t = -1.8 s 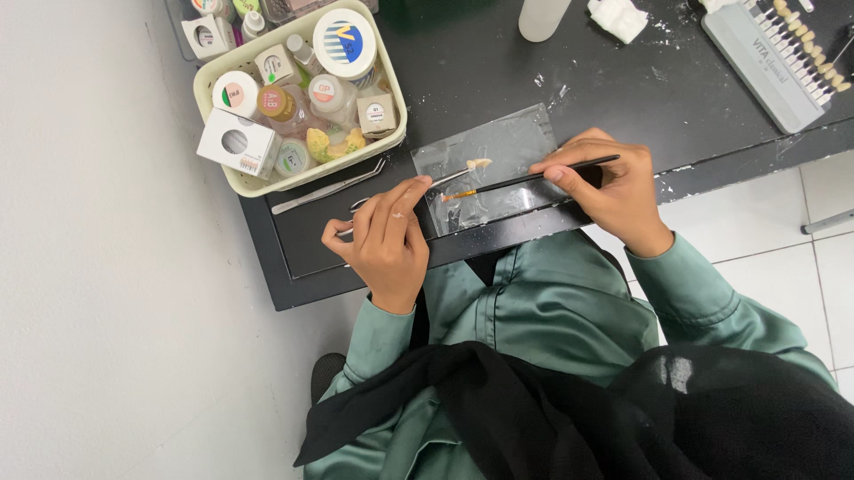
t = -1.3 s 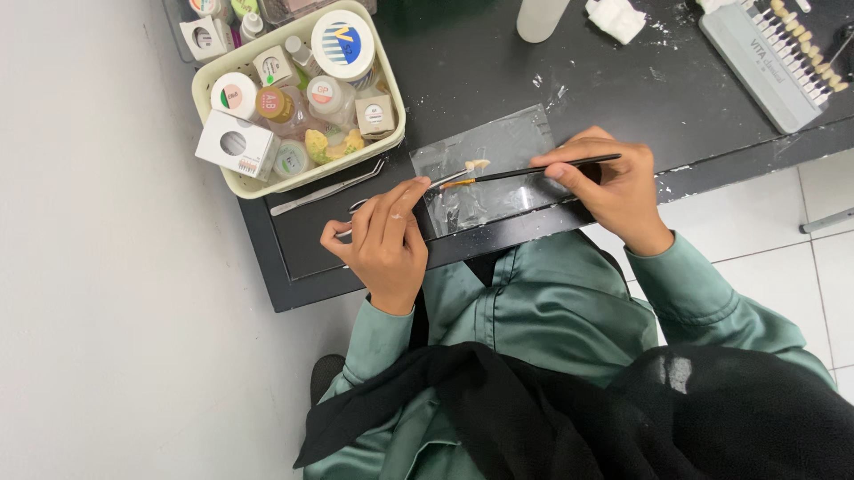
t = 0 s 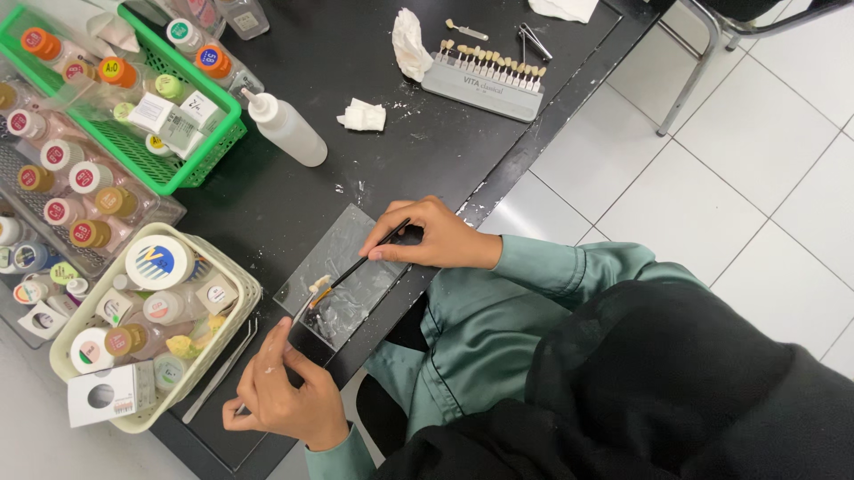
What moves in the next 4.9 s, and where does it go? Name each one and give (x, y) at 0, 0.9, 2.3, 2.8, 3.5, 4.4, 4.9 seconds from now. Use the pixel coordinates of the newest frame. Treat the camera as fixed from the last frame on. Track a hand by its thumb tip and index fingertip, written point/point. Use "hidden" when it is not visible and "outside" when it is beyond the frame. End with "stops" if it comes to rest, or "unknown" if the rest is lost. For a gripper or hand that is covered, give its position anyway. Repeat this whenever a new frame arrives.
right hand: (375, 258)/(366, 253) (375, 253)/(371, 246) (377, 242)/(370, 231) stops

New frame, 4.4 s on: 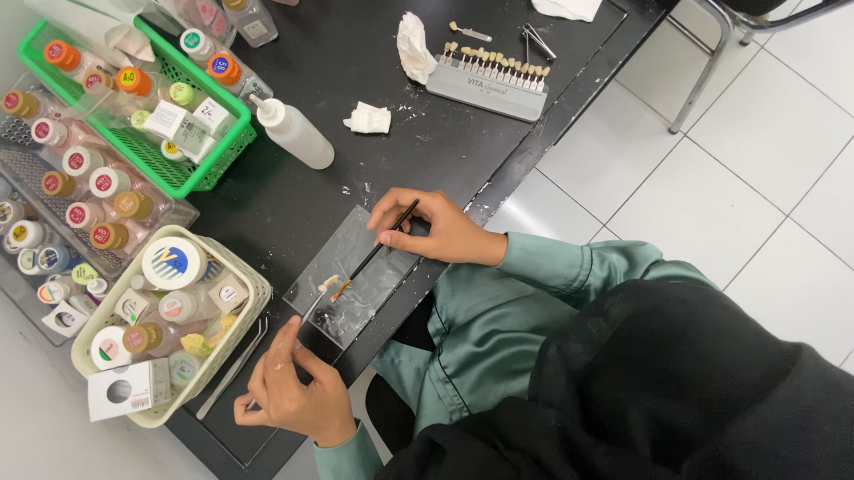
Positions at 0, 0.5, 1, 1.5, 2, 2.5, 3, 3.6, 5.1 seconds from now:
thin black brush with gold ferrule: (375, 249) (379, 254) (378, 250) (380, 246) (383, 245) (378, 239) (382, 246) (378, 226) (376, 241)
steel ring-handled forceps: (288, 345) (287, 345) (288, 346) (292, 337) (293, 336) (294, 338) (292, 338) (287, 324) (285, 322)
small ivory dental bridge: (328, 283) (329, 282) (329, 282) (334, 276) (337, 275) (337, 276) (337, 276) (322, 265) (326, 262)
left hand: (292, 342)/(294, 321) (293, 342)/(296, 321) (293, 340)/(295, 320) (293, 337)/(297, 314) (295, 334)/(300, 312) (295, 336)/(300, 315) (295, 336)/(301, 314) (287, 331)/(285, 307) (289, 328)/(288, 305)
right hand: (383, 239)/(375, 227) (384, 242)/(376, 229) (384, 236)/(377, 224) (386, 234)/(378, 221) (388, 230)/(381, 219) (385, 231)/(380, 219) (387, 233)/(381, 221) (388, 213)/(384, 198) (386, 227)/(380, 209)

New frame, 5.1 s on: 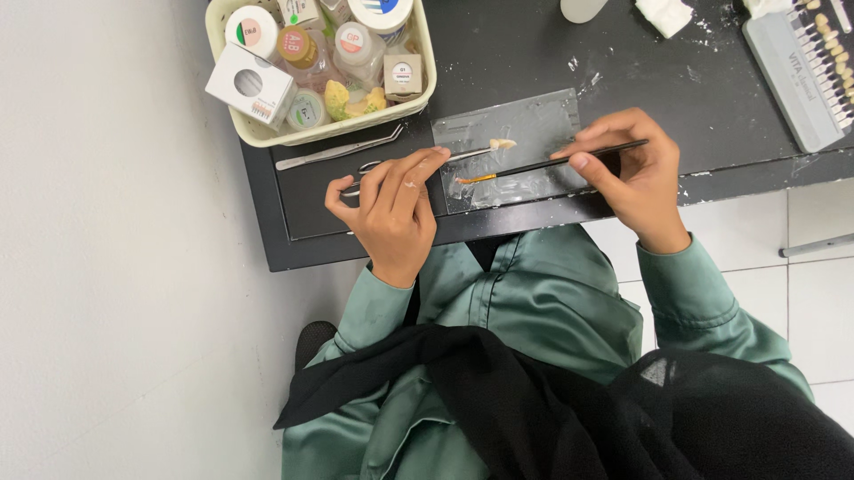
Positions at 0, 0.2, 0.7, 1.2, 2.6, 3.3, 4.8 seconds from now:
thin black brush with gold ferrule: (552, 161) (558, 158) (557, 157) (553, 161) (551, 175) (561, 159) (576, 153)
right hand: (575, 157)/(589, 134) (583, 150)/(600, 133) (579, 155)/(596, 134) (577, 161)/(594, 145) (575, 172)/(590, 156) (580, 157)/(603, 138) (601, 141)/(631, 131)

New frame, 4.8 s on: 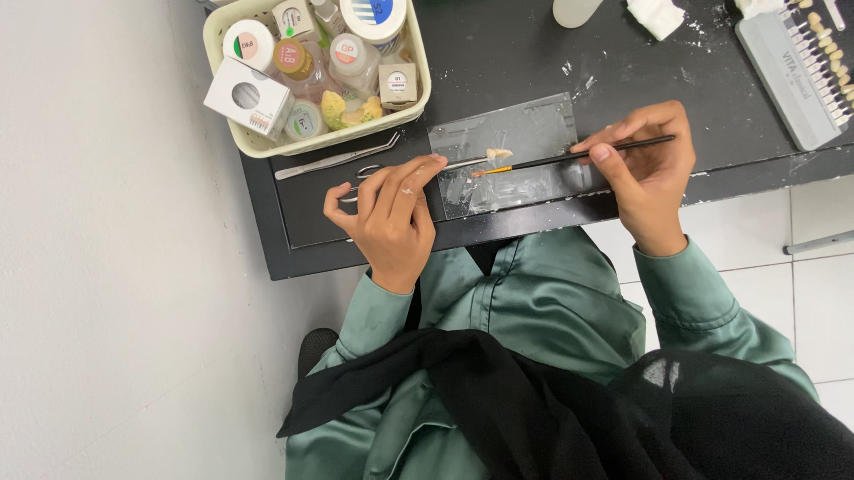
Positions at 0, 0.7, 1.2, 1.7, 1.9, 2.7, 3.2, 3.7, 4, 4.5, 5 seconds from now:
thin black brush with gold ferrule: (572, 156) (564, 162) (547, 166) (545, 162) (537, 162) (541, 174) (542, 182) (544, 178) (535, 187) (543, 184) (550, 166)
right hand: (597, 143)/(627, 132) (586, 153)/(617, 149) (567, 165)/(588, 154) (565, 164)/(572, 156) (562, 168)/(564, 159) (563, 172)/(586, 164) (564, 175)/(586, 162) (571, 167)/(591, 154) (560, 178)/(582, 174) (565, 178)/(593, 170) (576, 165)/(600, 160)

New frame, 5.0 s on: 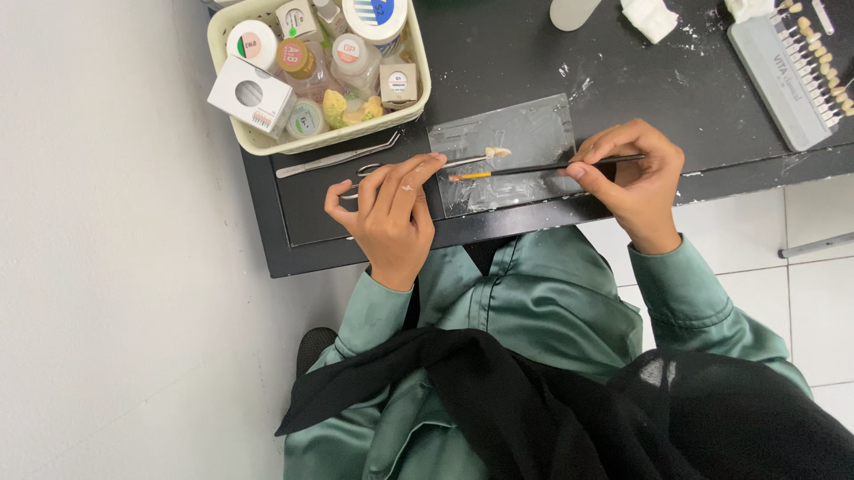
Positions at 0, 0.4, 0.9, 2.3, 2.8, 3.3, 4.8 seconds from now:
thin black brush with gold ferrule: (547, 167) (547, 158) (557, 154) (549, 164) (547, 179) (606, 142) (621, 115)
small ivory dental bridge: (498, 152) (497, 152) (495, 150) (497, 153) (496, 152) (496, 154) (477, 148)
left hand: (411, 177)/(433, 161) (409, 178)/(430, 162) (409, 177)/(431, 161) (412, 178)/(434, 159) (411, 177)/(432, 160) (411, 178)/(432, 162) (426, 176)/(419, 171)
right hand: (573, 166)/(596, 160) (574, 164)/(577, 153) (609, 137)/(589, 147) (592, 148)/(574, 157) (590, 151)/(576, 162) (689, 103)/(653, 138) (705, 93)/(666, 114)

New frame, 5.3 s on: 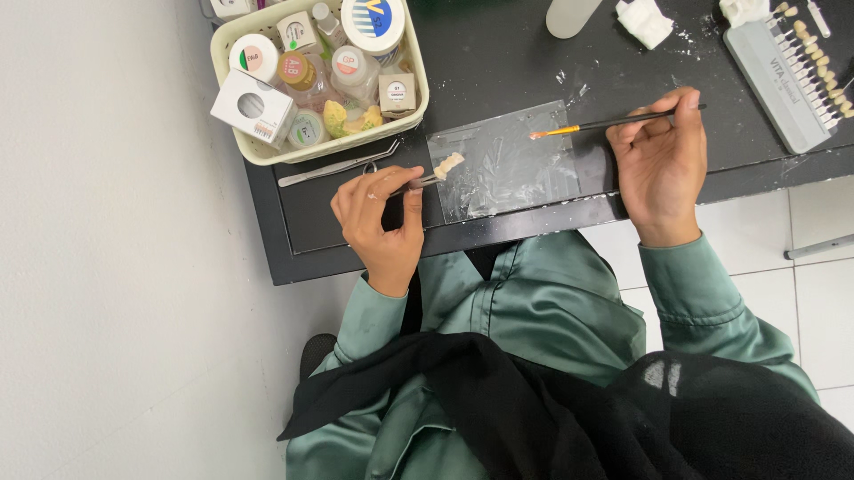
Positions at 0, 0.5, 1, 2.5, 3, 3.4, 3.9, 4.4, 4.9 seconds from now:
thin black brush with gold ferrule: (619, 120) (622, 118) (616, 117) (573, 159) stops
small ivory dental bridge: (448, 165) (453, 171) (466, 163) (477, 145) stops
left hand: (420, 184)/(416, 172) (427, 185)/(428, 169) (432, 187)/(440, 168) (427, 176)/(439, 156) stops
right hand: (702, 98)/(664, 119) (703, 95)/(668, 118) (678, 109)/(661, 124) (584, 166)/(615, 162) (584, 167)/(617, 160) (582, 169)/(616, 166) stops

